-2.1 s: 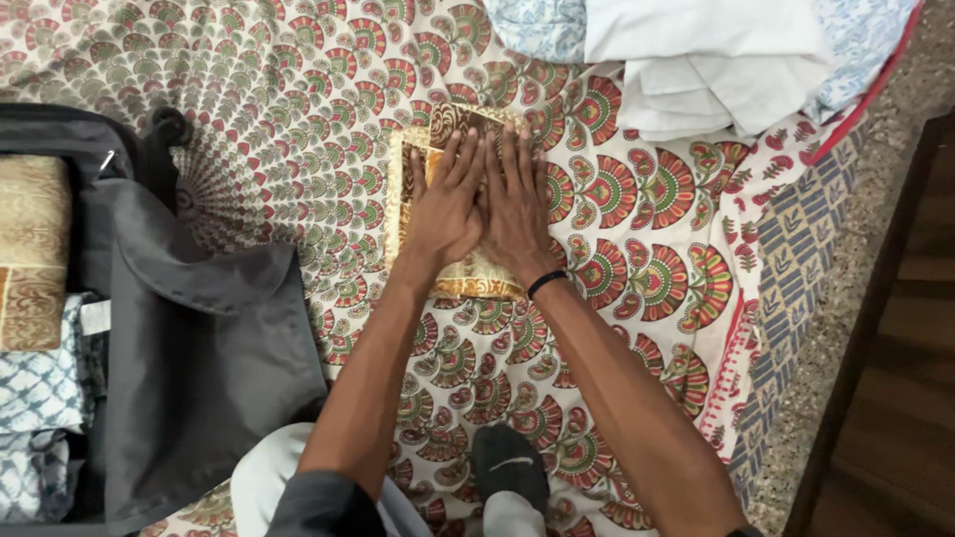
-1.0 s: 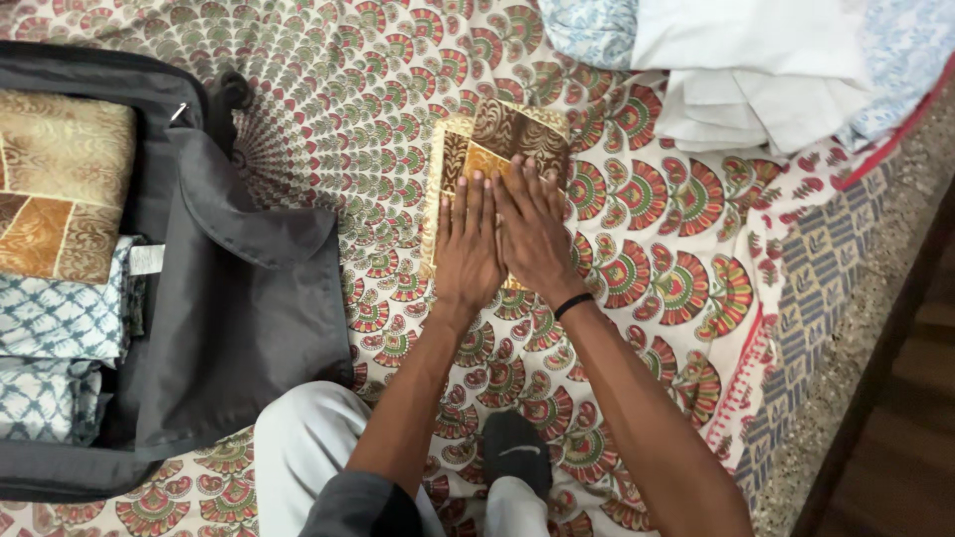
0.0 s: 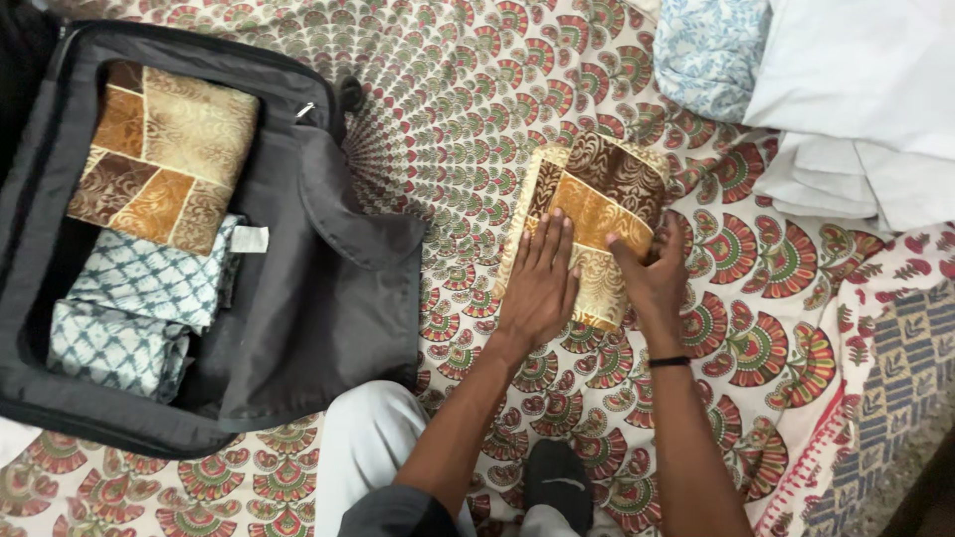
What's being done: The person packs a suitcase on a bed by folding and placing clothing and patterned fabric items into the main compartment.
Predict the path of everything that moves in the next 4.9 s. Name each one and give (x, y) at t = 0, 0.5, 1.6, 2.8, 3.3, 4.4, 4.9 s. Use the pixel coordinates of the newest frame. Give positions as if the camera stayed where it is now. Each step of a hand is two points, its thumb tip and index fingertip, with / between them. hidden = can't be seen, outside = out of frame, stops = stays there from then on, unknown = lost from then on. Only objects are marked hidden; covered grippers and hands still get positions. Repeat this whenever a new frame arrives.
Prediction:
brown and gold patchwork cloth: (588, 231) (572, 200) (546, 206) (571, 24) outside outside (588, 3)
left hand: (576, 267)/(564, 219) (540, 205)/(559, 201) (515, 209)/(495, 183) (474, 135)/(425, 81) (469, 137)/(447, 96) outside (517, 13)/outside
right hand: (611, 241)/(670, 215) (584, 229)/(613, 163) (587, 193)/(580, 179) outside (519, 6)/outside unknown

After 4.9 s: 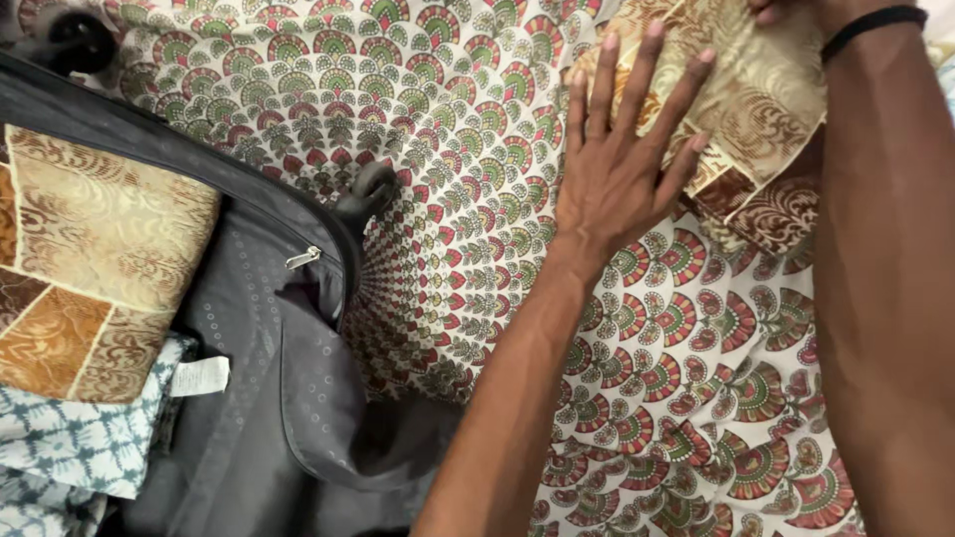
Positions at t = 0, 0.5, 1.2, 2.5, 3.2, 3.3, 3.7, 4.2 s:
brown and gold patchwork cloth: (739, 104) (735, 65) (733, 32) stops
brown and gold patchwork cloth: (75, 261) (75, 261) (75, 261) (561, 400) (695, 311) (663, 270) (645, 222) (661, 232)
left hand: (700, 137)/(704, 65) (679, 106)/(675, 35) (291, 342)/(285, 320) unknown

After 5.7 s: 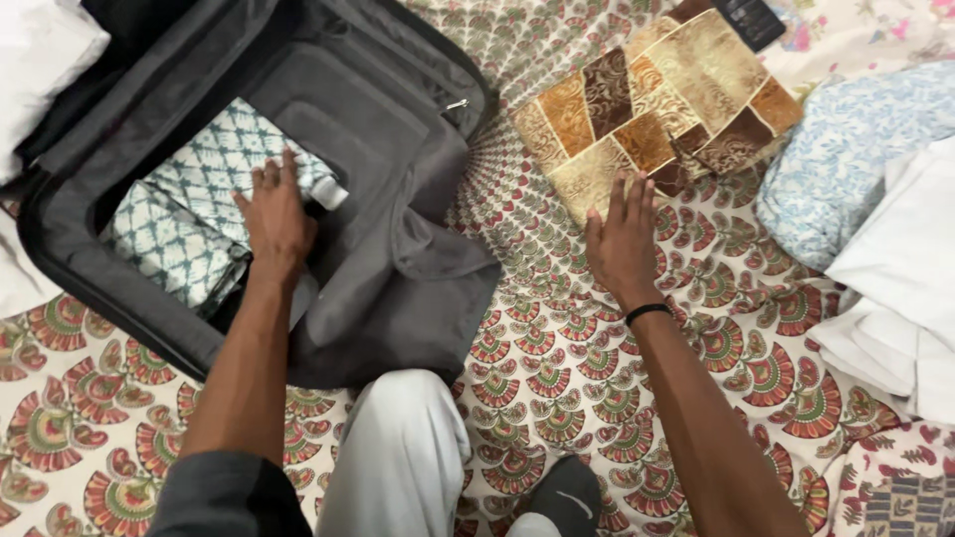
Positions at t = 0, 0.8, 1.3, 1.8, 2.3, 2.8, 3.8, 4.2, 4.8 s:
teal and white tie-dye cloth: (239, 167) (743, 66) (854, 17) (842, 50) (795, 84) stops
teal and white tie-dye cloth: (179, 246) (179, 246) (179, 246) (179, 246) (179, 246) (182, 248) (549, 106) (668, 115) (671, 94)
left hand: (303, 223)/(286, 145) (688, 163)/(742, 78) (645, 35)/(670, 49) (704, 130)/(717, 80) (591, 128)/(609, 102) (268, 214)/(203, 179) (519, 131)/(512, 25) (639, 202)/(660, 91) (678, 182)/(713, 95)
right hand: (594, 209)/(625, 173) (777, 62)/(736, 81) (876, 32)/(882, 14) (741, 116)/(793, 76) (687, 145)/(698, 108) (626, 165)/(618, 148) (557, 133)/(578, 77) (681, 117)/(661, 108) (722, 67)/(701, 62)

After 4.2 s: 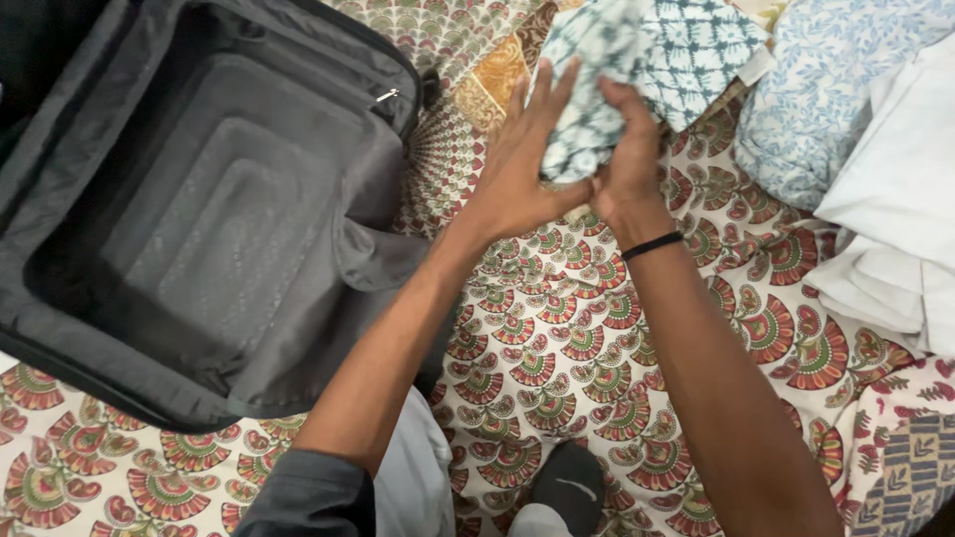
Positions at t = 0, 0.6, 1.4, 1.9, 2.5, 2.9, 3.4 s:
teal and white tie-dye cloth: (591, 90) (595, 65) (527, 98) (562, 103) (586, 81) (583, 73) (583, 73)
left hand: (583, 186)/(575, 66) (622, 155)/(636, 59) (509, 86)/(485, 58) (506, 115)/(518, 65) (544, 83)/(568, 27) (547, 95)/(564, 45) (677, 127)/(719, 85)
right hand: (607, 88)/(589, 81) (645, 25)/(624, 23) (556, 140)/(540, 112) (619, 71)/(634, 45) (622, 103)/(702, 50) (555, 167)/(577, 106) (821, 199)/(916, 156)

